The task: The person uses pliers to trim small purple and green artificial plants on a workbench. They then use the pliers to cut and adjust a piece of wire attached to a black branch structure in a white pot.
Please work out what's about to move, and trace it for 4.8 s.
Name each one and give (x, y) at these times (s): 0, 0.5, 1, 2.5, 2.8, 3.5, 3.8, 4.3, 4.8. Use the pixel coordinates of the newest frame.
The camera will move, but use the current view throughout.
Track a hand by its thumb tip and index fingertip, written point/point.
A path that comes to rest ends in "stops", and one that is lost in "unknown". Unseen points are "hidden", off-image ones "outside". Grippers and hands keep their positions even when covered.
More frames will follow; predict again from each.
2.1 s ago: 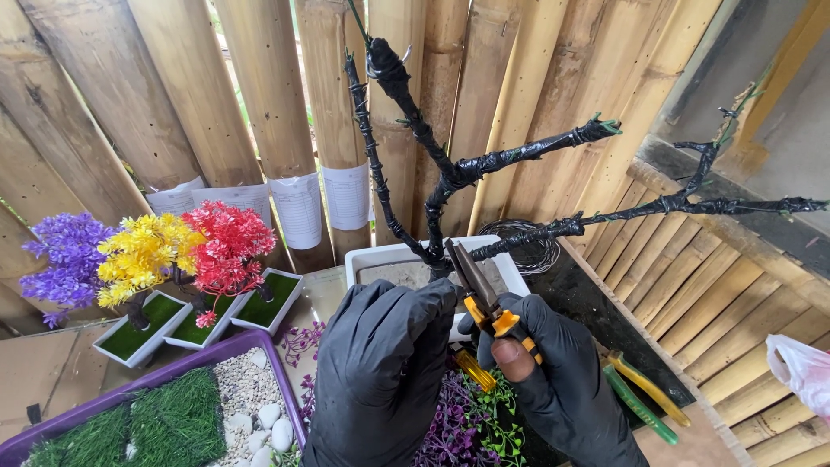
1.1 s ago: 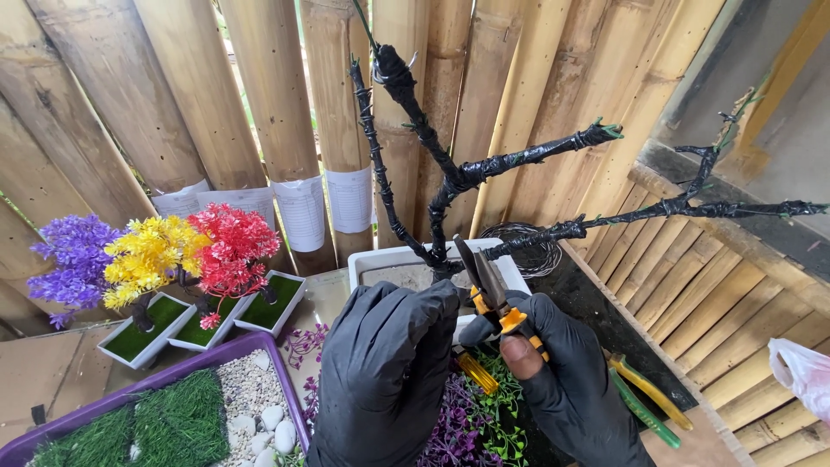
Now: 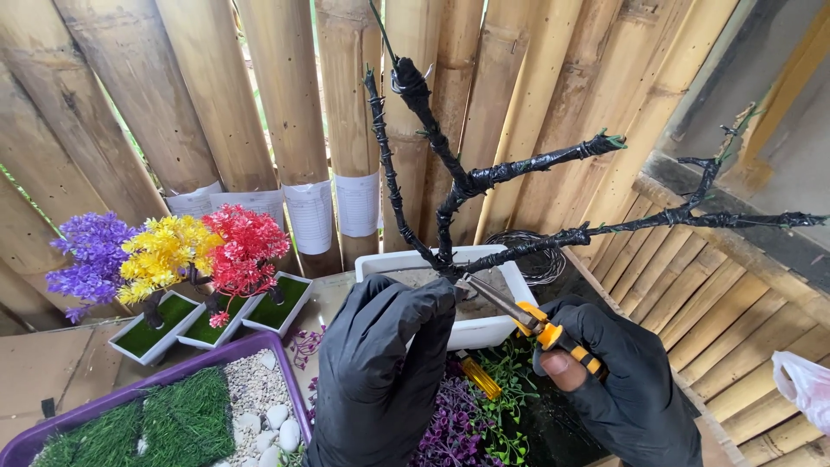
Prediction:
orange and black needle-nose pliers: (538, 326) (530, 328) (531, 325) (523, 330) (524, 330) (513, 334) (509, 330) (507, 334) (515, 332)
short piece of thin dark wire: hidden hidden hidden hidden hidden (433, 297) (454, 307) (471, 327) (489, 327)
left hand: (442, 308)/(450, 297) (437, 304)/(451, 296) (424, 300)/(443, 287) (423, 300)/(439, 285) (425, 299)/(434, 288) (435, 311)/(434, 279) (427, 308)/(436, 292) (471, 334)/(467, 314) (468, 333)/(473, 323)
right hand: (549, 349)/(542, 354) (538, 353)/(539, 333) (537, 348)/(539, 333) (534, 353)/(527, 340) (532, 354)/(521, 341) (507, 356)/(520, 345) (491, 346)/(533, 327) (498, 336)/(498, 301) (490, 322)/(493, 329)

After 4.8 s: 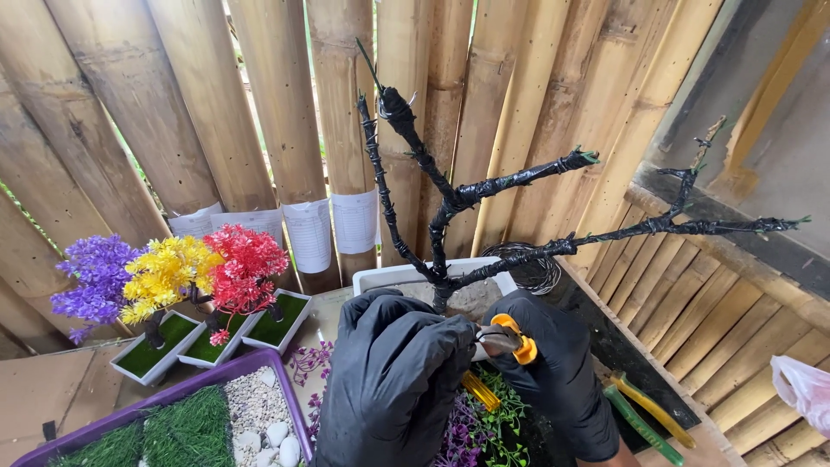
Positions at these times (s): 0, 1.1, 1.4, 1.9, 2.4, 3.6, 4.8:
left hand: (460, 341)/(465, 332) (459, 350)/(482, 322) (459, 347)/(472, 328) (452, 348)/(470, 328) (448, 342)/(464, 323) (456, 347)/(465, 331) (480, 353)/(469, 333)
right hand: (484, 332)/(488, 339) (488, 334)/(493, 306) (484, 336)/(491, 305) (486, 337)/(491, 309) (481, 322)/(492, 320) (484, 341)/(483, 317) (470, 340)/(491, 335)

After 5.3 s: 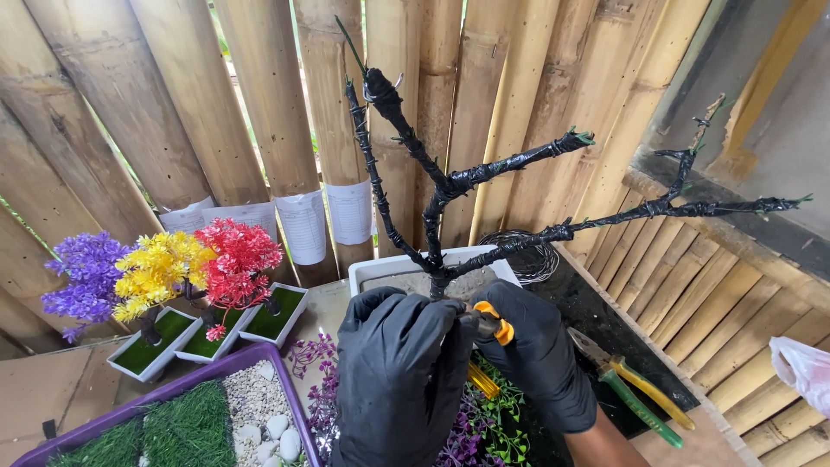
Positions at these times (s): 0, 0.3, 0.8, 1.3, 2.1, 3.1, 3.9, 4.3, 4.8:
orange and black needle-nose pliers: (489, 324) (491, 327) (487, 339) (478, 334) (486, 321) (512, 350) (517, 341) stops
short piece of thin dark wire: (454, 330) (445, 329) (414, 361) (410, 356) (416, 330) (449, 348) (462, 360) stops
left hand: (468, 319)/(459, 321) (513, 375)/(446, 277) (531, 387)/(520, 291) (462, 340)/(522, 308) (479, 336)/(503, 270) (452, 339)/(458, 338) (483, 361)/(487, 350) (473, 354)/(473, 350) (470, 351)/(467, 351)
right hand: (462, 321)/(469, 319) (455, 316)/(482, 338) (447, 333)/(455, 329) (443, 337)/(460, 347) (453, 337)/(444, 319) (470, 349)/(451, 310) (487, 340)/(475, 313) (486, 340)/(480, 312) (494, 344)/(489, 341)

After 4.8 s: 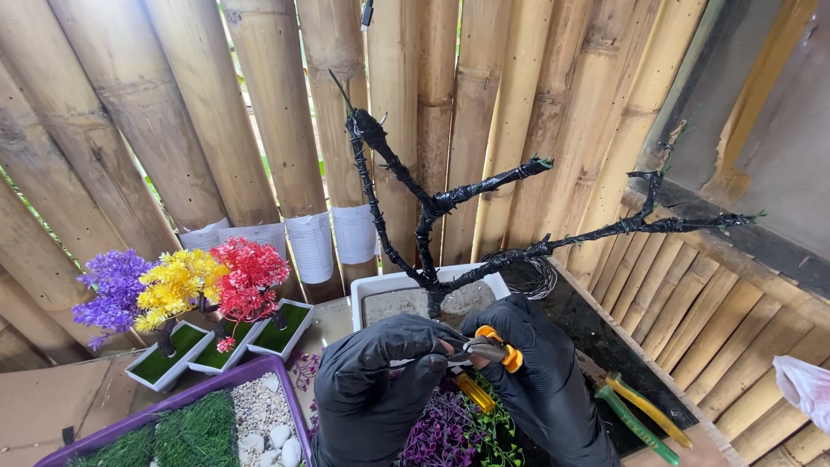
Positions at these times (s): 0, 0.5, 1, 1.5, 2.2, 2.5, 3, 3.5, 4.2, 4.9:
orange and black needle-nose pliers: (494, 350) (491, 349) (491, 345) (509, 344) (515, 359) (513, 365) stops
short piece of thin dark wire: (434, 358) (439, 346) (440, 356) (454, 363) (492, 366) (495, 370) (495, 369) (493, 368) (491, 363) (493, 360)
left hand: (441, 347)/(439, 348) (442, 338)/(440, 344) (445, 347)/(449, 347) (458, 359)/(472, 353) (495, 371)/(503, 360) (498, 375)/(505, 362) (500, 373)/(494, 363) (501, 372)/(492, 363) (492, 367)/(489, 361) (494, 365)/(490, 356)
right hand: (472, 347)/(469, 346) (459, 346)/(478, 361) (478, 351)/(450, 310) (479, 343)/(470, 324) (491, 359)/(482, 321) (484, 372)/(483, 329) (487, 371)/(474, 338) (483, 372)/(471, 341) (479, 371)/(478, 335) (483, 366)/(472, 339)

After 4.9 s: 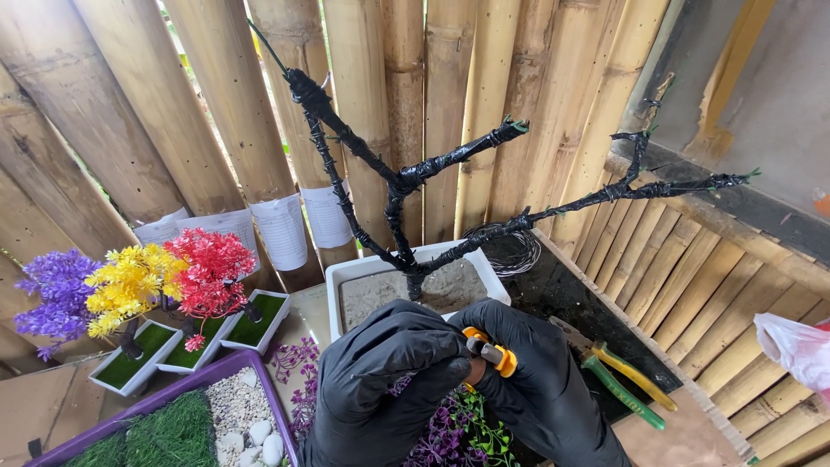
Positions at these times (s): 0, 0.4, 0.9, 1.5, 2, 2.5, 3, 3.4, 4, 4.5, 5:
short piece of thin dark wire: (468, 353) hidden hidden hidden hidden (479, 358) (482, 366) (478, 361) (464, 363) (455, 357) (449, 347)
left hand: (465, 364)/(461, 352) (469, 356)/(462, 347) (467, 360)/(464, 346) (468, 357)/(465, 345) (482, 358)/(473, 344) (481, 366)/(480, 341) (486, 378)/(478, 355) (474, 383)/(479, 358) (462, 384)/(459, 360) (450, 373)/(446, 350) (442, 358)/(441, 338)
right hand: (458, 358)/(448, 326) (458, 352)/(451, 327) (460, 350)/(450, 328) (456, 347)/(452, 337) (471, 344)/(469, 346) (472, 349)/(461, 332) (478, 371)/(477, 314) (464, 353)/(459, 329) (458, 362)/(457, 334) (453, 354)/(464, 348) (459, 340)/(459, 335)

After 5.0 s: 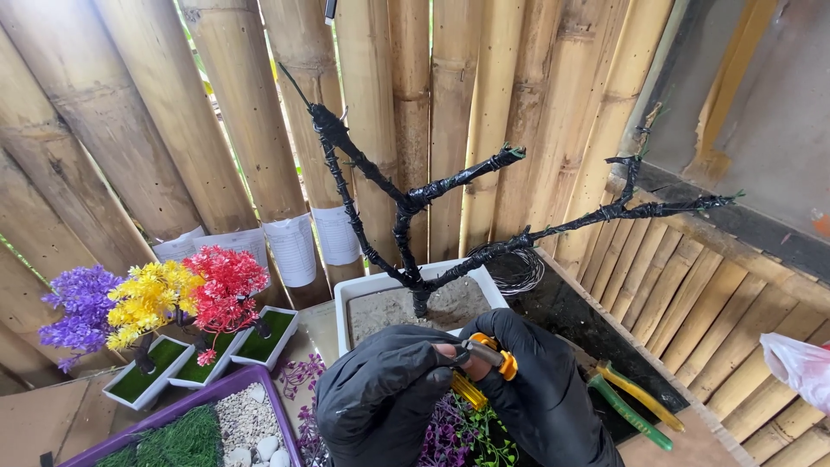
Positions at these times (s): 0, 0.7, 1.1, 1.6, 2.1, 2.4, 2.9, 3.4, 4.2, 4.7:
orange and black needle-nose pliers: (492, 355) (490, 358) (485, 345) (487, 350) (501, 360) (500, 366) (499, 372) (498, 372) stops
short piece of thin dark wire: (454, 358) (449, 357) (446, 341) (451, 348) (447, 365) (460, 362) (455, 366) (456, 363) (452, 358) (452, 357)
left hand: (447, 365)/(446, 346) (442, 364)/(439, 351) (437, 351)/(433, 340) (433, 355)/(440, 346) (448, 360)/(451, 363) (462, 367)/(467, 360) (457, 370)/(459, 363) (466, 371)/(455, 369) (463, 365)/(454, 368) (462, 364)/(453, 371)
right hand: (463, 352)/(463, 349) (464, 355)/(462, 342) (463, 344)/(466, 331) (460, 350)/(460, 329) (470, 356)/(469, 350) (477, 375)/(481, 330) (471, 375)/(470, 355) (473, 377)/(479, 366) (470, 372)/(471, 356) (470, 372)/(472, 361)

